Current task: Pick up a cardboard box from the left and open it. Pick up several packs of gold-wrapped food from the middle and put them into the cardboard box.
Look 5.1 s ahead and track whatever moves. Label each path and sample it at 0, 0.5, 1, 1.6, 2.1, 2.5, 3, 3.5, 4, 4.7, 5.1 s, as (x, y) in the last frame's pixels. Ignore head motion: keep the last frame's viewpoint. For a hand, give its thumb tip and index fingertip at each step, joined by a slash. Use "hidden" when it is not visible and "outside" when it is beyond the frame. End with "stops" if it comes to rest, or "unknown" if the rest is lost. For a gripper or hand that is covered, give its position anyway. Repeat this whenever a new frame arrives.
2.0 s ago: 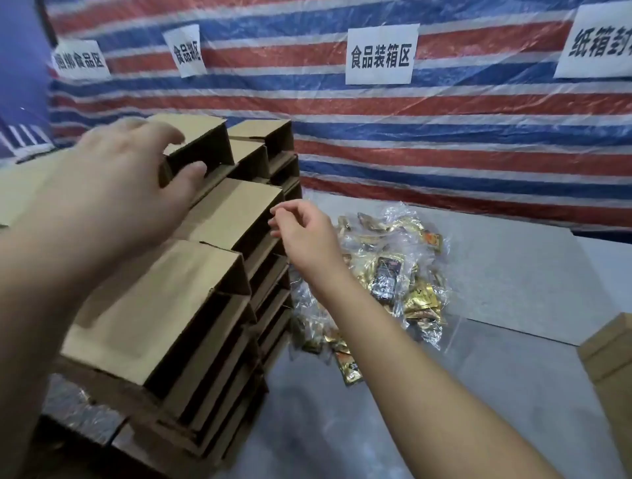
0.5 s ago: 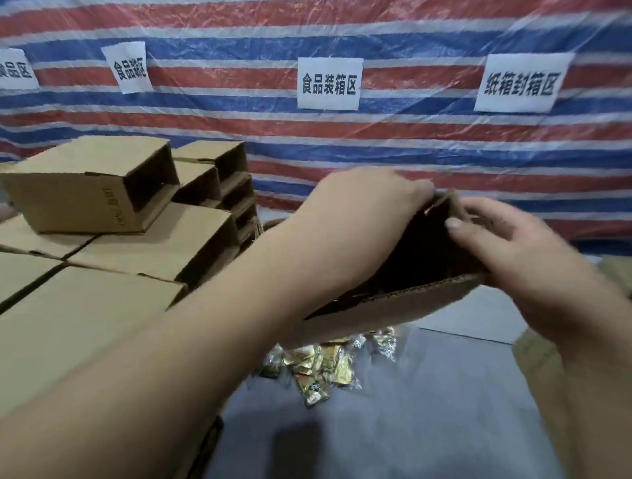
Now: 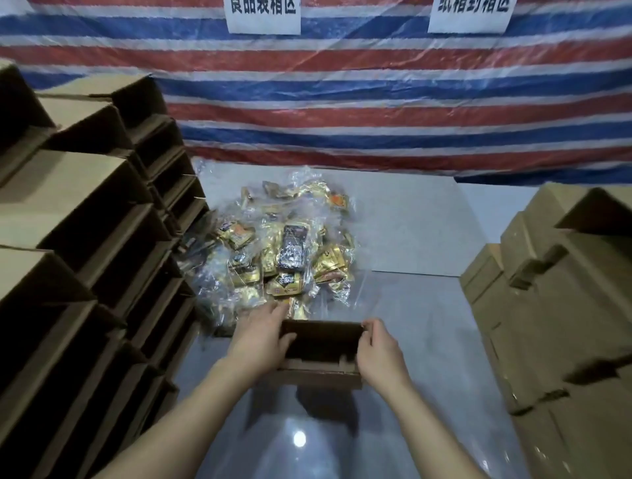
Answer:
small brown cardboard box: (318, 354) (301, 380) (300, 379) (305, 374) (308, 374) (306, 382) (298, 400) (311, 413) (313, 424) (311, 413) (307, 404)
clear bag of gold food packs: (293, 247) (293, 247) (293, 247) (293, 239) (309, 237) (356, 291) (319, 363) (293, 388) (294, 397) (285, 415) (285, 411)
left hand: (293, 331)/(288, 302) (259, 362)/(262, 357) (262, 357)/(239, 332) (269, 340)/(273, 337) (272, 339)/(275, 336) (275, 346)/(278, 343) (271, 364)/(268, 352) (259, 382)/(267, 377) (268, 386)/(273, 377) (267, 374)/(270, 373) (261, 367)/(264, 368)
right hand: (367, 334)/(360, 329) (332, 359)/(340, 357) (299, 281)/(308, 276) (276, 250)/(313, 231) (295, 249)/(315, 240) (363, 277)/(333, 281) (303, 376)/(305, 343) (291, 391)/(285, 387) (299, 404)/(302, 402) (292, 426)/(293, 400) (282, 417)/(288, 393)

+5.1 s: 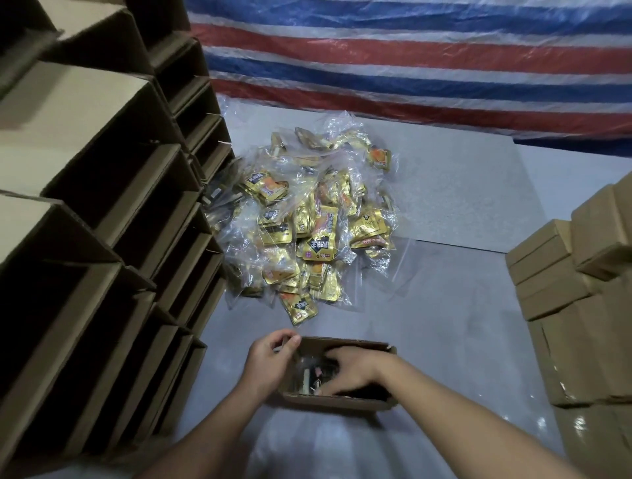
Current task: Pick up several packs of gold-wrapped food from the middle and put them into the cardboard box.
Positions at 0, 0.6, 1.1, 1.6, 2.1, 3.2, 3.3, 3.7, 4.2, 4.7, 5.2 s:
small brown cardboard box: (339, 375) (338, 356) (337, 346) (331, 351) (331, 351) (331, 348) (335, 349) (336, 349) (340, 351) (339, 345) (342, 338)
clear bag of gold food packs: (314, 378) (315, 358) (327, 350) (327, 350) (327, 350) hidden hidden hidden hidden hidden hidden
clear bag of gold food packs: (320, 234) (320, 234) (316, 231) (281, 234) (320, 249) (328, 346) (328, 351) (315, 352) (322, 352) (322, 345) (472, 202)
left hand: (296, 338)/(300, 339) (297, 321)/(300, 320) (293, 307)/(297, 305) (268, 274)/(272, 275) (328, 226)/(312, 229) (287, 320)/(295, 312) (290, 317)/(299, 314) (290, 320)/(300, 321) (296, 317)/(305, 316) (294, 314)/(302, 313) (298, 308)/(301, 302)
right hand: (318, 392)/(321, 365) (318, 351)/(328, 371) (296, 227)/(302, 230) (289, 235)/(289, 236) (333, 281)/(325, 270) (339, 364)/(319, 337) (335, 364)/(317, 345) (324, 364)/(313, 335) (328, 369)/(338, 373) (349, 349)/(356, 358) (387, 307)/(394, 296)

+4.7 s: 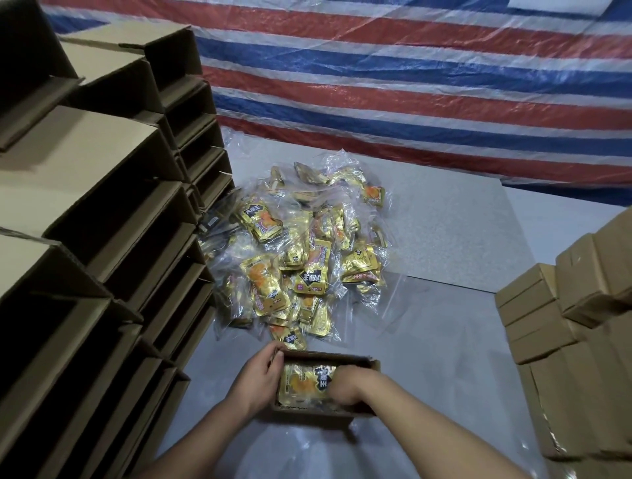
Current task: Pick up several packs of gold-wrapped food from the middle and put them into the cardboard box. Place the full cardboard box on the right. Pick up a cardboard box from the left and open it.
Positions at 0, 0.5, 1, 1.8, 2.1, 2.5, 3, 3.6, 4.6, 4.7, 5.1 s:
small brown cardboard box: (326, 385) (329, 377) (388, 399) (462, 268) (461, 250) stops
small brown cardboard box: (30, 71) (30, 71) (30, 71) (30, 71) (30, 71) (30, 71) (30, 71) (30, 71) (25, 24) outside (385, 181)
clear bag of gold food packs: (309, 383) (458, 241) stops
left hand: (281, 350)/(289, 350) (285, 344)/(289, 337) (358, 375)/(358, 372) (444, 249)/(430, 250) (445, 231)/(430, 235) (437, 254)/(426, 252) (278, 322)/(285, 324) (279, 368)/(276, 382) outside outside (364, 94)/(389, 80)
right hand: (336, 390)/(342, 400) (375, 348)/(382, 336) (422, 405)/(419, 403) (487, 261)/(490, 263) (491, 238)/(491, 245) (493, 266)/(499, 272) (334, 329)/(328, 337) (222, 196)/(208, 203) outside outside (454, 104)/(469, 40)

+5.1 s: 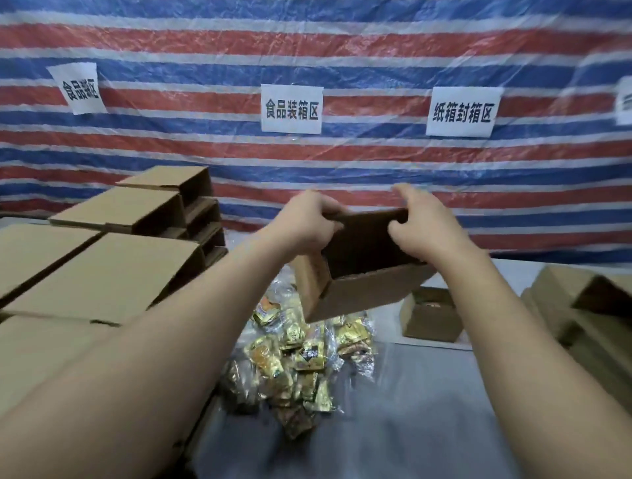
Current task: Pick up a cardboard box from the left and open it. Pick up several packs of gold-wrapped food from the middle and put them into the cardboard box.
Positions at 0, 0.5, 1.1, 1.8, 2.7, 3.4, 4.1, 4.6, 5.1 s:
small brown cardboard box: (360, 265) (342, 464) outside outside outside outside outside outside outside
clear bag of gold food packs: (311, 348) (311, 348) (311, 348) (314, 335) (342, 342) (358, 362) outside outside outside
left hand: (340, 220)/(352, 211) (330, 420)/(329, 417) (327, 444)/(316, 448) (336, 351)/(309, 333) (326, 360)/(331, 340) (350, 393)/(351, 373) (293, 455)/(301, 447) (299, 436)/(306, 452) (301, 433)/(308, 448)
right hand: (391, 219)/(393, 186) (377, 427)/(367, 423) (362, 450)/(363, 447) (358, 382)/(358, 380) (346, 334)/(335, 345) (355, 359)/(342, 360) outside/(308, 477) outside/(326, 474) outside

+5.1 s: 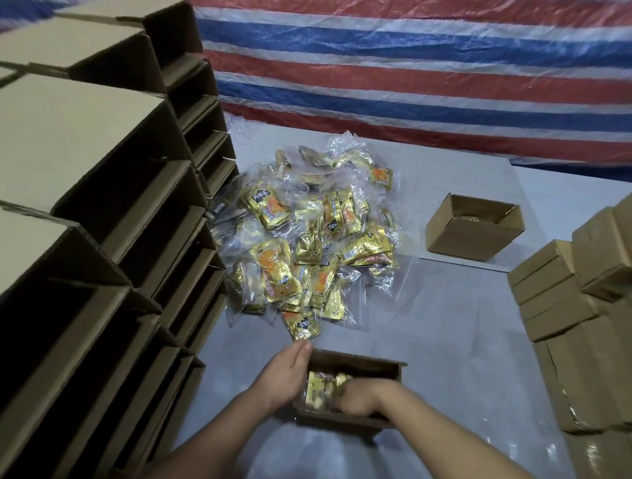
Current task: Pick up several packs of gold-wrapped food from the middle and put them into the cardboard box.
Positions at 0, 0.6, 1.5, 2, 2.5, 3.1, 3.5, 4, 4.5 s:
small brown cardboard box: (350, 390) (347, 387) (347, 387) (347, 387) (344, 389) (350, 384) (356, 395) (362, 392) (365, 397)
clear bag of gold food packs: (324, 391) (346, 384) (346, 384) (346, 384) (346, 384) hidden hidden hidden hidden
clear bag of gold food packs: (276, 270) (276, 270) (291, 262) (377, 267) (356, 357) (332, 377) (328, 390) (351, 388) (344, 394)
left hand: (309, 343)/(315, 356) (319, 286)/(313, 281) (311, 263)/(287, 254) (391, 299)/(371, 268) (309, 345)/(318, 354) (316, 344)/(323, 352) (321, 347)/(328, 359) (326, 348)/(329, 363) (332, 345)/(335, 358)
right hand: (332, 401)/(336, 408) (378, 289)/(371, 295) (326, 262)/(326, 269) (361, 276)/(371, 257) (351, 382)/(338, 337) (341, 395)/(332, 371) (354, 401)/(348, 385) (326, 393)/(320, 391) (364, 390)/(372, 399)

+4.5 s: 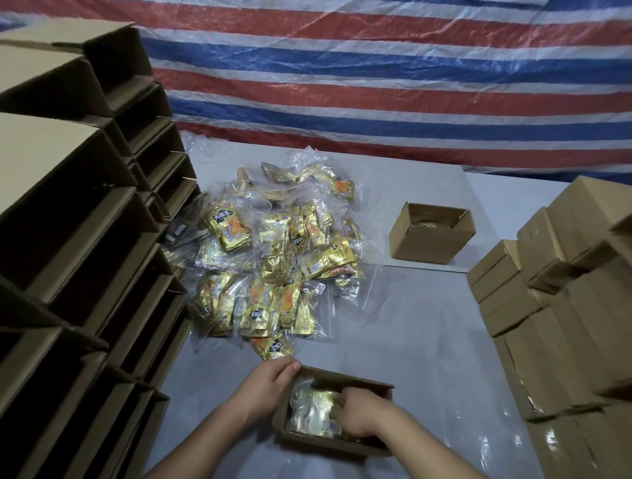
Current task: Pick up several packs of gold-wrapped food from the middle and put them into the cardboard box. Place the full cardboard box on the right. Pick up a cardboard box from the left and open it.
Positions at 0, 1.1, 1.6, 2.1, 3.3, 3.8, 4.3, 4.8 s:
small brown cardboard box: (335, 412) (416, 355) (448, 282) (441, 257) (433, 260) stops
small brown cardboard box: (2, 322) (2, 322) (2, 322) (2, 322) (2, 322) (2, 322) outside (314, 378)
clear bag of gold food packs: (316, 410) (430, 253) stops
left hand: (298, 362)/(303, 375) (387, 321)/(380, 334) (422, 255)/(416, 271) (419, 238)/(400, 243) (211, 175)/(237, 176) outside outside (286, 325)/(306, 304)
right hand: (333, 405)/(342, 412) (450, 351)/(443, 349) (478, 280)/(473, 279) (466, 244)/(463, 254) (226, 157)/(215, 173) outside outside (354, 313)/(340, 315)

